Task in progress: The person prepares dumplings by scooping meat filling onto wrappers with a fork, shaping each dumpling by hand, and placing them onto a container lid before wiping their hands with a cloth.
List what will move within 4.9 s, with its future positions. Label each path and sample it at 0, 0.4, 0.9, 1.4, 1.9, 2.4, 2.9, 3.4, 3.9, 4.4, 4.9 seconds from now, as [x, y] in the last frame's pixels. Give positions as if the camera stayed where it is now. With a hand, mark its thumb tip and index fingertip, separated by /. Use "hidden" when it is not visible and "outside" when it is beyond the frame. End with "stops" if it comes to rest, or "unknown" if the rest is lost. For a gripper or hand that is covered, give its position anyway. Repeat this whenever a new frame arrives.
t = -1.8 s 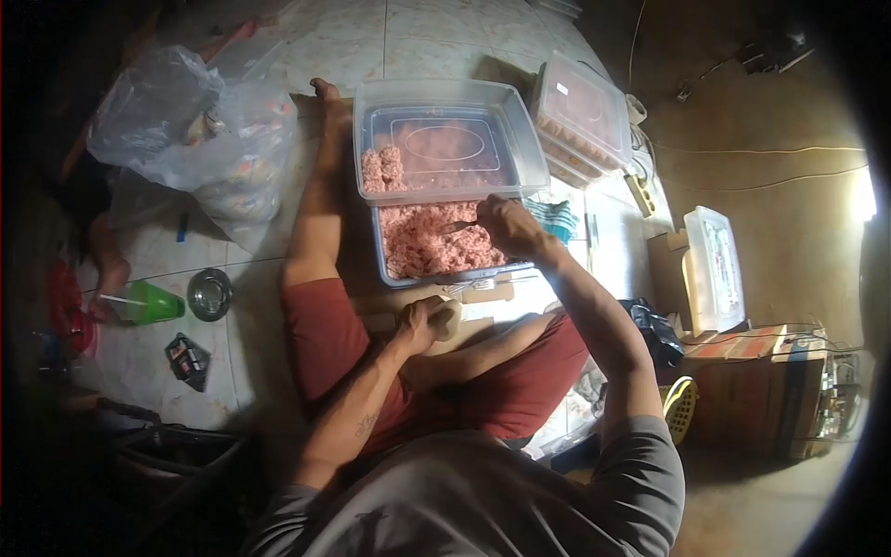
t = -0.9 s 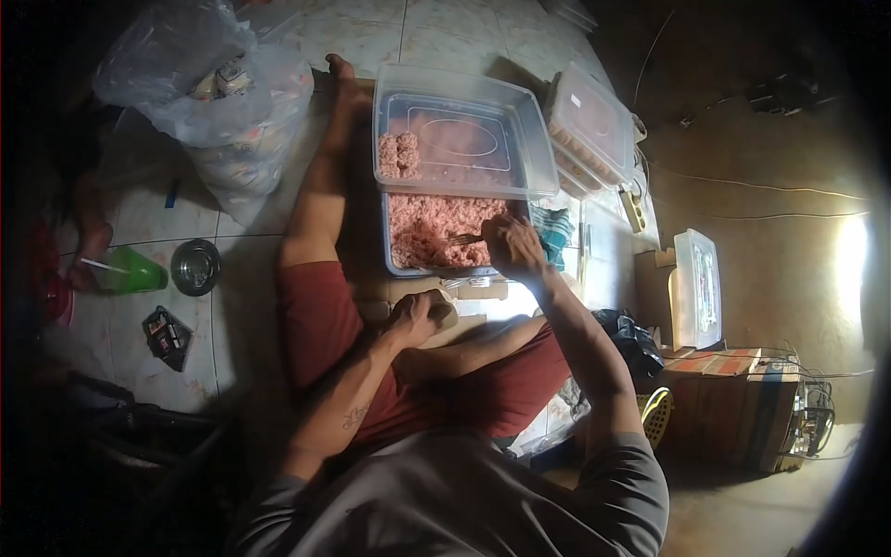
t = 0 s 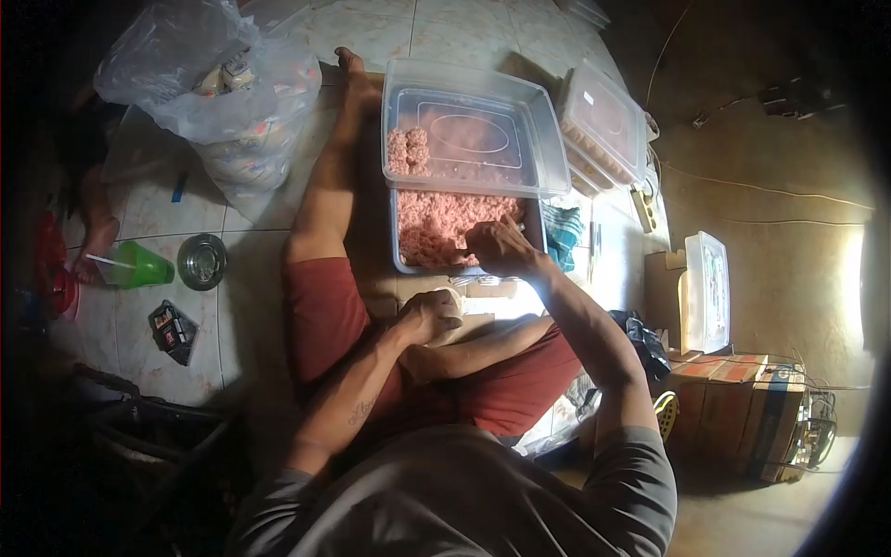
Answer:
metal fork with dark handle: [466, 252] [487, 230] [519, 238] [451, 284] [485, 268] [476, 252] [437, 286] [434, 282] [457, 266] [444, 288] [440, 302]
round dumpling wrapper / meat dumpling: [448, 305] [447, 306] [467, 291] [427, 265] [361, 258] [369, 280] [400, 269] [396, 280] [439, 292] [409, 267] [421, 284]
left hand: [454, 319]/[452, 314] [453, 321]/[445, 314] [430, 242]/[480, 263] [371, 231]/[439, 228] [313, 236]/[367, 223] [322, 250]/[380, 241] [342, 241]/[408, 233] [349, 238]/[415, 245] [407, 240]/[444, 240] [435, 281]/[429, 262] [443, 295]/[437, 272]
right hand: [474, 245]/[478, 245] [495, 221]/[495, 226] [536, 244]/[532, 240] [473, 300]/[463, 290] [499, 276]/[491, 271] [489, 251]/[485, 253] [461, 304]/[445, 288] [460, 302]/[445, 284] [448, 289]/[451, 282] [457, 300]/[441, 299] [444, 310]/[434, 307]

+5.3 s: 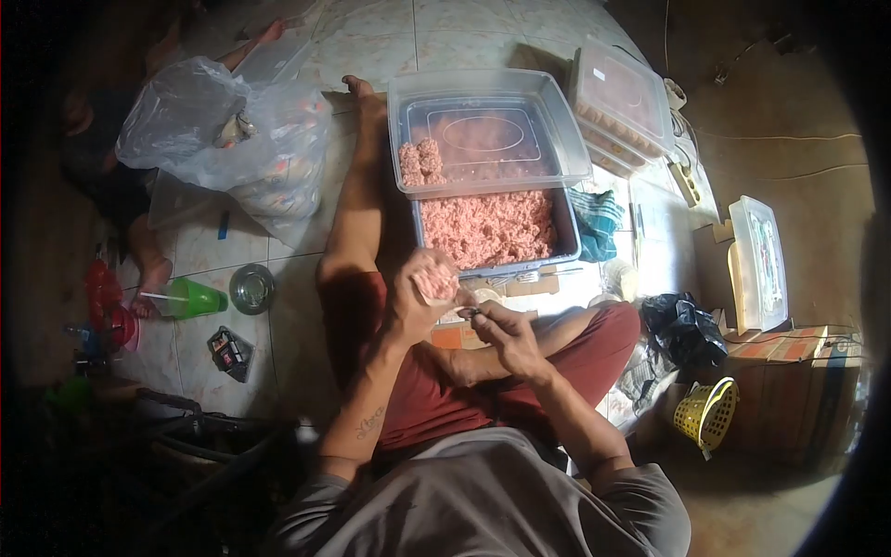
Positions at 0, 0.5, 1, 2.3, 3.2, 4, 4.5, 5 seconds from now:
metal fork with dark handle: [469, 311] [467, 318] [471, 323] [506, 300] [498, 299] [489, 307] [543, 236] hidden
round dumpling wrapper / meat dumpling: [434, 281] [428, 285] [433, 283] [437, 294] [447, 283] [446, 290] [436, 277] [429, 140]
left hand: [474, 300]/[449, 269] [469, 299]/[447, 279] [473, 307]/[446, 279] [467, 299]/[448, 285] [474, 292]/[459, 279] [476, 307]/[463, 288] [473, 291]/[455, 276] [452, 273]/[451, 251]
right hand: [475, 321]/[464, 316] [475, 329]/[464, 321] [477, 329]/[473, 326] [516, 303]/[515, 298] [505, 309]/[503, 303] [500, 315]/[498, 313] [555, 258]/[555, 246] [427, 139]/[428, 127]

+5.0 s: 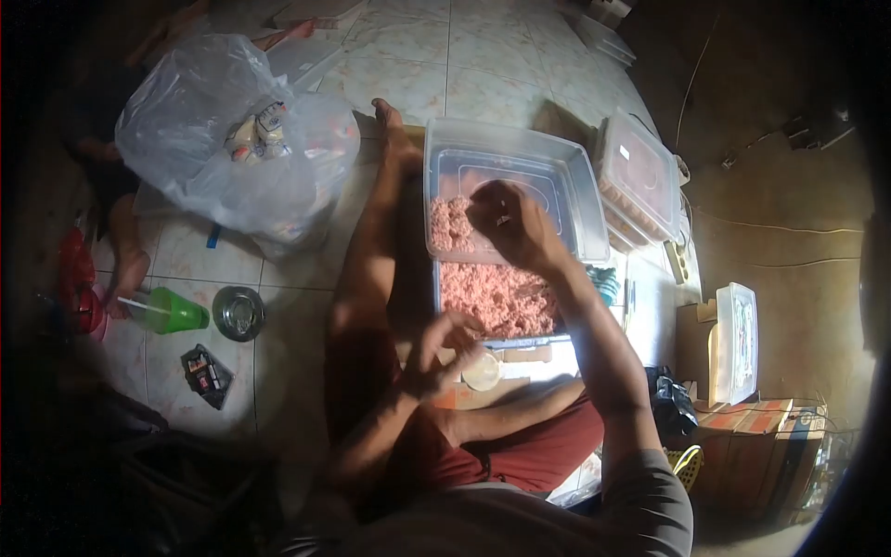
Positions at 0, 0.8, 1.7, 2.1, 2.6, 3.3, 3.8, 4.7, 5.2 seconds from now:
metal fork with dark handle: hidden hidden [563, 318] [551, 305] [548, 302] [508, 317] [549, 315] [477, 360] [504, 341]
round dumpling wrapper / meat dumpling: [483, 216] [440, 191] stops
round dumpling wrapper / meat dumpling: [482, 370] [482, 370] [516, 387] [504, 403] [488, 400] [480, 386] [491, 353] [445, 357] [410, 361]
left hand: [480, 354]/[479, 330] [469, 386]/[457, 377] [505, 372]/[503, 369] [510, 400]/[502, 395] [493, 381]/[486, 379] [486, 385]/[474, 370] [454, 319]/[503, 325] [396, 324]/[463, 319] [369, 333]/[416, 332]
right hand: [480, 212]/[481, 198] [542, 262]/[539, 266] [582, 310]/[581, 299] [560, 301]/[561, 304] [561, 297]/[558, 296] [510, 323]/[510, 321] [562, 327]/[560, 317] [502, 380]/[491, 366] [524, 344]/[519, 341]

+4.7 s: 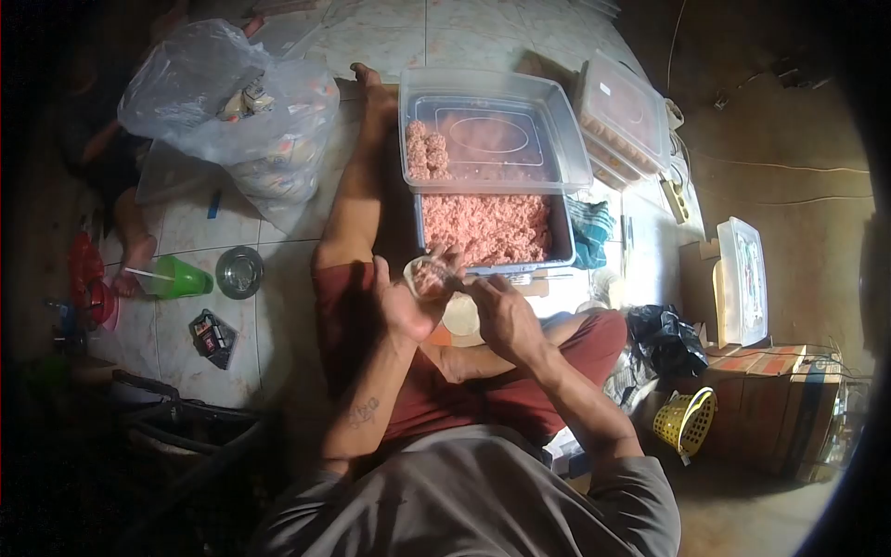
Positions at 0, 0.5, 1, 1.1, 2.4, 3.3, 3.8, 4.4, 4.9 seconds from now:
metal fork with dark handle: [458, 280] [483, 258] [464, 247] [440, 277] [458, 253] [476, 309] [477, 298] [473, 294] [478, 300]
round dumpling wrapper / meat dumpling: [426, 278] [393, 286] [404, 287] [421, 276] [440, 295] [453, 291] [441, 273] [444, 269] [455, 275]
left hand: [377, 251]/[442, 241] [354, 264]/[398, 258] [358, 261]/[414, 251] [367, 254]/[427, 239] [456, 314]/[457, 278] [476, 297]/[463, 281] [472, 288]/[458, 273] [484, 279]/[459, 259] [490, 292]/[465, 269]
right hand: [485, 299]/[472, 286] [504, 259]/[499, 258] [487, 252]/[479, 248] [475, 293]/[457, 274] [471, 278]/[468, 262] [480, 313]/[472, 302] [489, 308]/[479, 295] [489, 309]/[482, 296] [488, 315]/[480, 298]

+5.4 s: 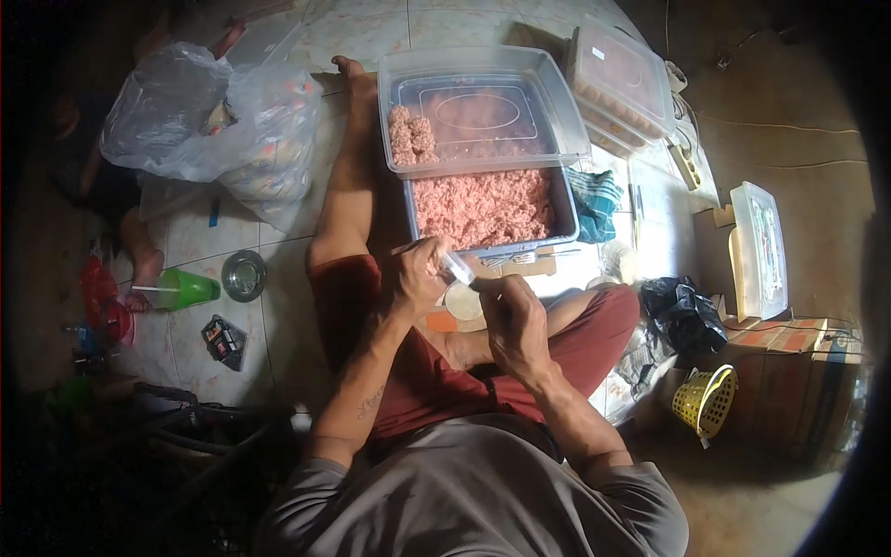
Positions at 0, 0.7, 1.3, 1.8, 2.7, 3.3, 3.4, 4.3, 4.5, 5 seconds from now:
metal fork with dark handle: [468, 277] [499, 288] [504, 281] [497, 270] [526, 218] [536, 206] [536, 206] [536, 206] [536, 206] [561, 191]
round dumpling wrapper / meat dumpling: [440, 266] [443, 275] [430, 280] [422, 275] [432, 235] [430, 96] [427, 103] [418, 112] stops
round dumpling wrapper / meat dumpling: [464, 302] [464, 302] [464, 302] [464, 302] [464, 302] [464, 302] [464, 302] [464, 302] [467, 297] [476, 281]
left hand: [460, 268]/[450, 251] [469, 283]/[454, 264] [461, 294]/[450, 277] [460, 289]/[441, 273] [458, 248]/[442, 219] [421, 243]/[421, 240] [414, 238]/[413, 234] [422, 262]/[427, 260] [478, 309]/[470, 296] [477, 297]/[479, 286]
right hand: [492, 296]/[484, 284] [517, 308]/[506, 300] [519, 297]/[512, 291] [514, 297]/[511, 289] [532, 223]/[525, 208] [421, 89]/[424, 84] [414, 97]/[416, 93] [466, 79]/[477, 91] [533, 163]/[538, 170] [570, 194]/[563, 181]

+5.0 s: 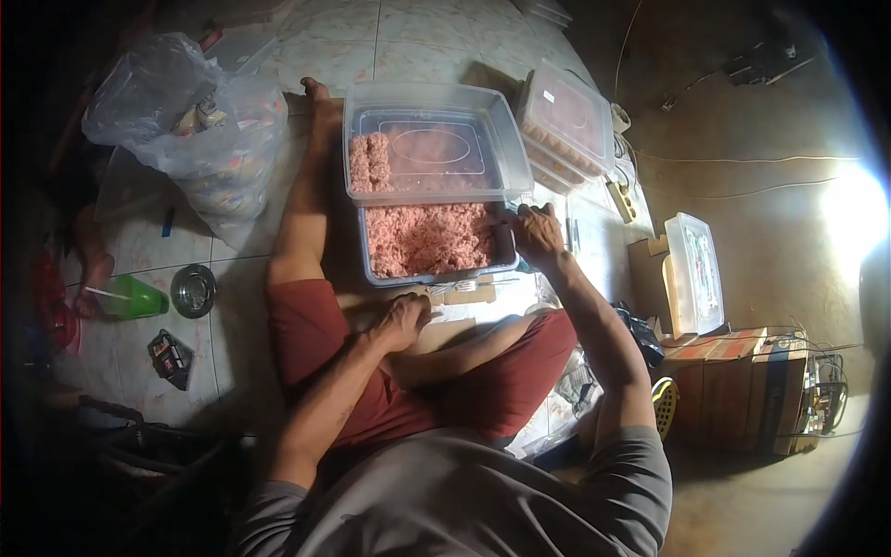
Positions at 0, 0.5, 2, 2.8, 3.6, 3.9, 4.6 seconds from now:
metal fork with dark handle: [504, 223] [488, 230] [490, 235] [425, 300] [410, 280] [419, 296] [420, 255]
round dumpling wrapper / meat dumpling: [422, 306] [432, 309] [397, 288] [390, 288] [384, 312] [386, 315] [368, 313]
left hand: [422, 321]/[425, 311] [437, 320]/[437, 317] [406, 278]/[413, 273] [336, 255]/[400, 255] [340, 270]/[404, 285] [336, 270]/[409, 283] [332, 277]/[384, 285]
right hand: [513, 226]/[507, 214] [486, 232]/[495, 235] [505, 241]/[499, 233] [458, 311]/[445, 298] [438, 284]/[430, 280] [440, 301]/[426, 293] [445, 256]/[435, 251]

